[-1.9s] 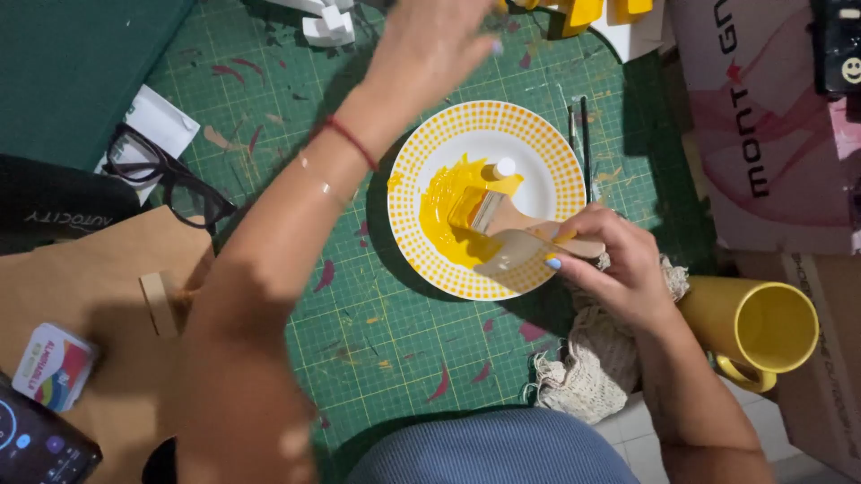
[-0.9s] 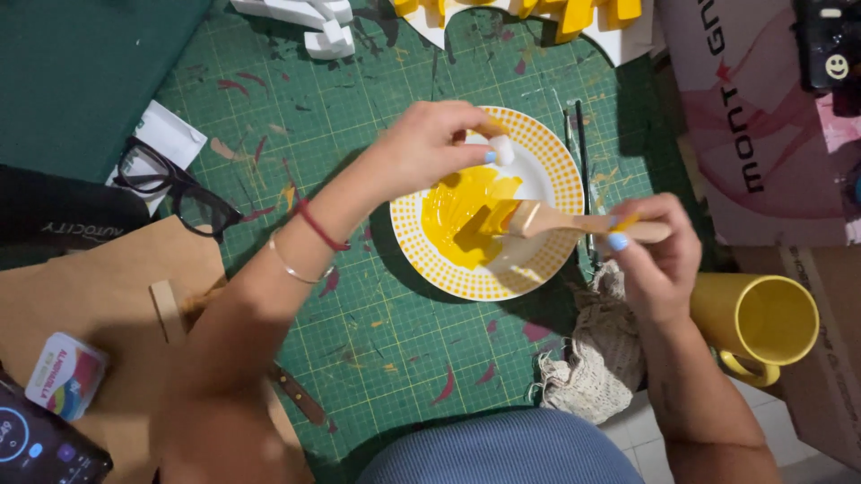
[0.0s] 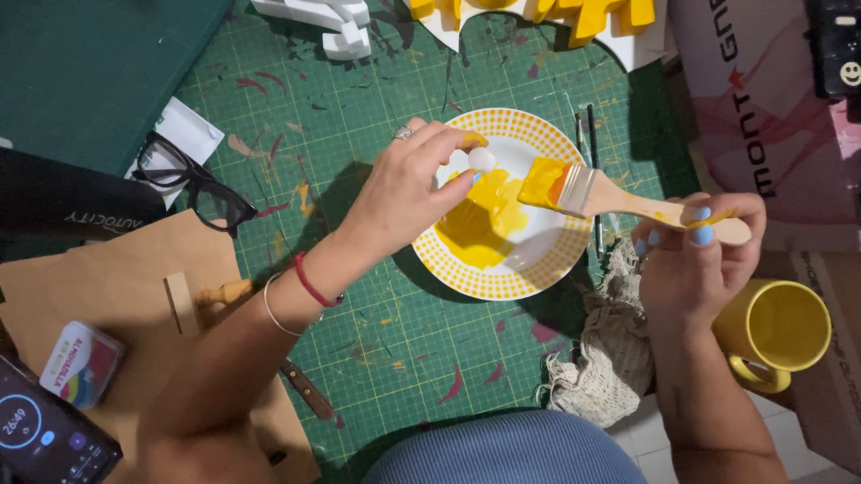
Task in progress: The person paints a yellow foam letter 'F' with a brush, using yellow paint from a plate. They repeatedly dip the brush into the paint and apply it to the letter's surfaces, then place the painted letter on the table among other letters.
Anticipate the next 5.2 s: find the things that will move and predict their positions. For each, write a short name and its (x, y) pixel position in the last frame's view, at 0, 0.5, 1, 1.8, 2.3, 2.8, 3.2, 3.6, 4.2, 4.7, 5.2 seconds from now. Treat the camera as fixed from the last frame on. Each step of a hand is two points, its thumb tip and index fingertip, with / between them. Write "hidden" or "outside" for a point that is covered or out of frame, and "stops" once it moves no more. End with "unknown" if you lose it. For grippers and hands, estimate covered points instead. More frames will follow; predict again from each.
wide wooden-handled paintbrush: (619, 200) (630, 189) (608, 194) (607, 193) (602, 194) (604, 193) (615, 201) (604, 205) (597, 199) (553, 215) (549, 225)
small cylindrical foam piece: (482, 160) (478, 164) (488, 170) (486, 168) (486, 171) (487, 173) (488, 175) (485, 181) (489, 183) (480, 184) (480, 201)
left hand: (469, 175)/(473, 147) (478, 177)/(473, 152) (477, 187)/(477, 167) (478, 187)/(477, 153) (478, 185)/(477, 161) (472, 185)/(481, 161) (473, 192)/(478, 161) (480, 200)/(482, 141) (468, 189)/(488, 135) (457, 193)/(464, 133) (465, 205)/(466, 168)
right hand: (699, 226)/(707, 221) (702, 221)/(713, 208) (672, 239)/(685, 222) (670, 234)/(687, 220) (663, 237)/(679, 225) (662, 226)/(680, 215) (676, 247)/(696, 237) (659, 247)/(679, 238) (659, 234)/(676, 222) (578, 240)/(596, 219) (793, 159)/(804, 107)

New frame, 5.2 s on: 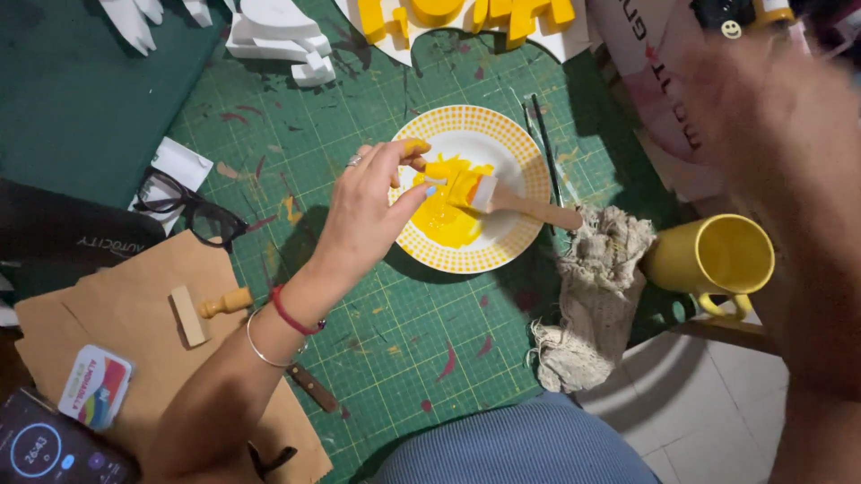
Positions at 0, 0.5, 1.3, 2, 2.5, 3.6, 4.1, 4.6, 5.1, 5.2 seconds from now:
small cylindrical foam piece: (435, 175) (416, 177) (416, 175) (411, 171) (411, 172) (412, 175) (412, 174) (406, 176) (408, 171) (409, 168)
left hand: (428, 188)/(423, 154) (410, 193)/(405, 159) (411, 190)/(409, 159) (407, 184)/(401, 161) (403, 187)/(404, 162) (404, 187)/(404, 162) (404, 189)/(403, 163) (398, 190)/(399, 164) (400, 187)/(401, 160) (402, 184)/(400, 157)
right hand: (694, 103)/(693, 60) outside outside outside outside outside outside outside outside outside

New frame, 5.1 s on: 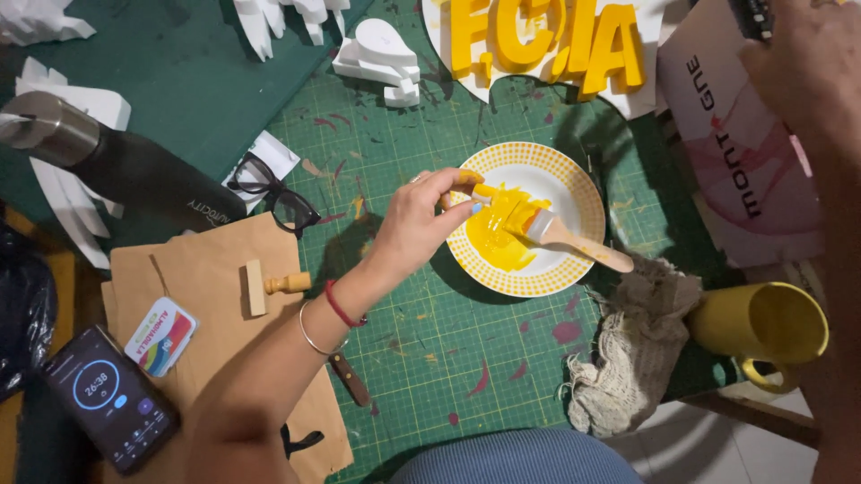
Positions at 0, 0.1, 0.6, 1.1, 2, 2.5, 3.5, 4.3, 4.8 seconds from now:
wide wooden-handled paintbrush: (568, 238) (568, 238) (574, 238) (571, 214) (597, 194) (598, 193) (600, 194) (602, 193) (608, 201)
small cylindrical foam piece: (483, 194) (484, 191) (483, 192) (495, 173) (508, 192) (512, 190) (510, 189) (507, 186) (498, 177)
left hand: (473, 207)/(478, 183) (475, 204)/(478, 180) (471, 207)/(481, 180) (486, 186)/(491, 162) (497, 200)/(500, 178) (503, 203)/(503, 178) (506, 200)/(491, 186) (499, 195)/(489, 188) (484, 179)/(494, 183)
right hand: (749, 41)/outside (741, 55)/(765, 12) (595, 250)/(604, 205) (597, 238)/(598, 217) (643, 220)/(660, 213) (644, 218)/(662, 213) (645, 221)/(668, 214) (646, 217)/(663, 209) (657, 225)/(675, 218)

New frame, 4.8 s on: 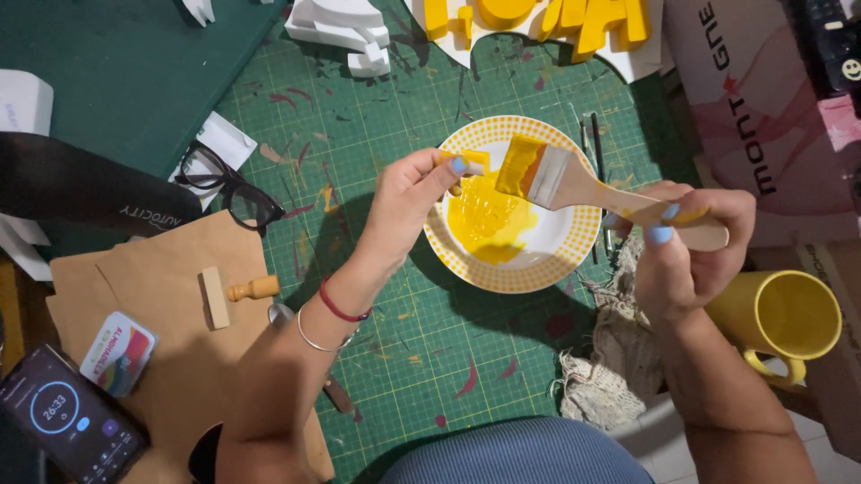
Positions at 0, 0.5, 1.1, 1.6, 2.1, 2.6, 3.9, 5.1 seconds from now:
wide wooden-handled paintbrush: (601, 195) (603, 192) (588, 204) (593, 201) (566, 229) (563, 230) (565, 228) (565, 239)
left hand: (459, 166)/(471, 169) (459, 164)/(477, 170) (459, 161)/(482, 170) (467, 174)/(472, 189) (468, 174)/(469, 187) (463, 175)/(468, 185) stops
right hand: (657, 223)/(680, 214) (665, 217)/(682, 202) (653, 227)/(666, 213) (651, 223)/(668, 209) (616, 265)/(629, 262) (604, 261)/(608, 266) (615, 267)/(626, 264) (611, 274)/(623, 283)

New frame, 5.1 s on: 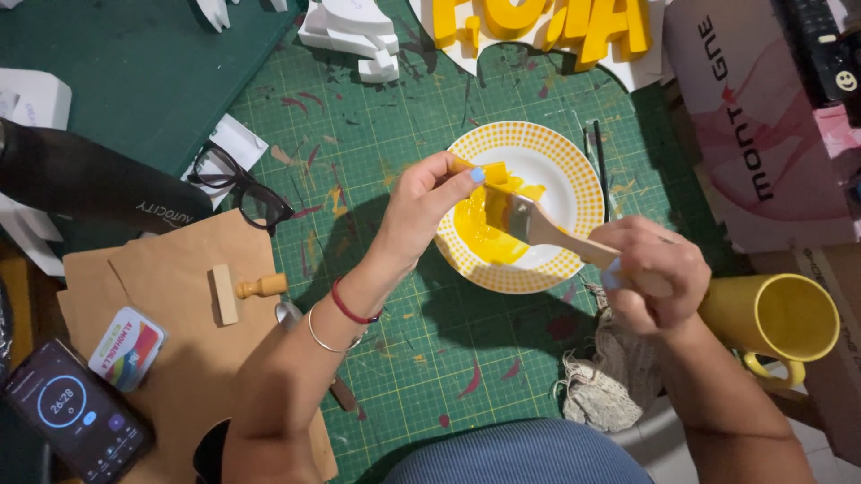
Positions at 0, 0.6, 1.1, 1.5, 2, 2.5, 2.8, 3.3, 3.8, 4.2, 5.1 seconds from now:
wide wooden-handled paintbrush: (570, 241) (566, 251) (581, 239) (603, 231) (569, 256) (582, 232) (569, 231) (581, 229) (599, 220) (628, 194) (606, 199)
left hand: (478, 175)/(478, 183) (474, 173)/(478, 185) (464, 172)/(472, 193) (462, 170)/(470, 195) (457, 169)/(475, 196) (454, 167)/(477, 185) (460, 172)/(479, 190) (459, 169)/(481, 186) (459, 168)/(473, 190) (462, 166)/(470, 183) (479, 178)/(472, 162)
right hand: (615, 276)/(626, 284) (614, 283)/(615, 294) (626, 279)/(630, 287) (653, 266)/(661, 251) (617, 285)/(618, 286) (644, 283)/(637, 258) (623, 279)/(613, 261) (637, 282)/(632, 269) (660, 280)/(659, 259) (690, 225)/(698, 201) (667, 238)/(674, 211)

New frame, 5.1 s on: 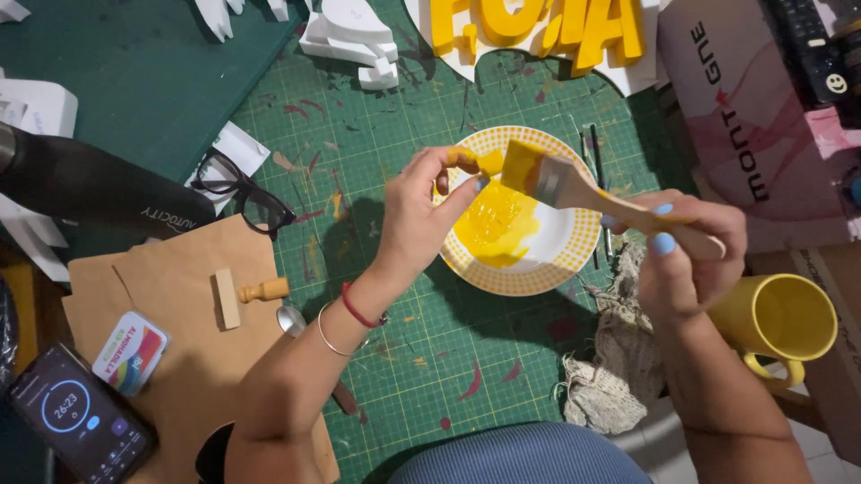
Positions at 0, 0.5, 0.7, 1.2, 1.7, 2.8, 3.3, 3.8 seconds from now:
wide wooden-handled paintbrush: (601, 200) (600, 202) (616, 193) (624, 169) (563, 185) (560, 199) stops
small cylindrical foam piece: (490, 163) (491, 170) (495, 170) (483, 158) (471, 150) (466, 175) (549, 78) (533, 31)
left hand: (477, 182)/(469, 166) (474, 185)/(473, 165) (477, 185)/(472, 166) (466, 176)/(463, 159) (464, 162)/(461, 144) (455, 175)/(471, 171) (446, 162)/(464, 146) (393, 115)/(413, 113)
right hand: (661, 237)/(668, 211) (657, 236)/(668, 211) (665, 222)/(677, 202) (674, 190)/(688, 170) (601, 177)/(612, 159) (482, 185)/(484, 152) (571, 90)/(583, 67) (524, 30)/outside

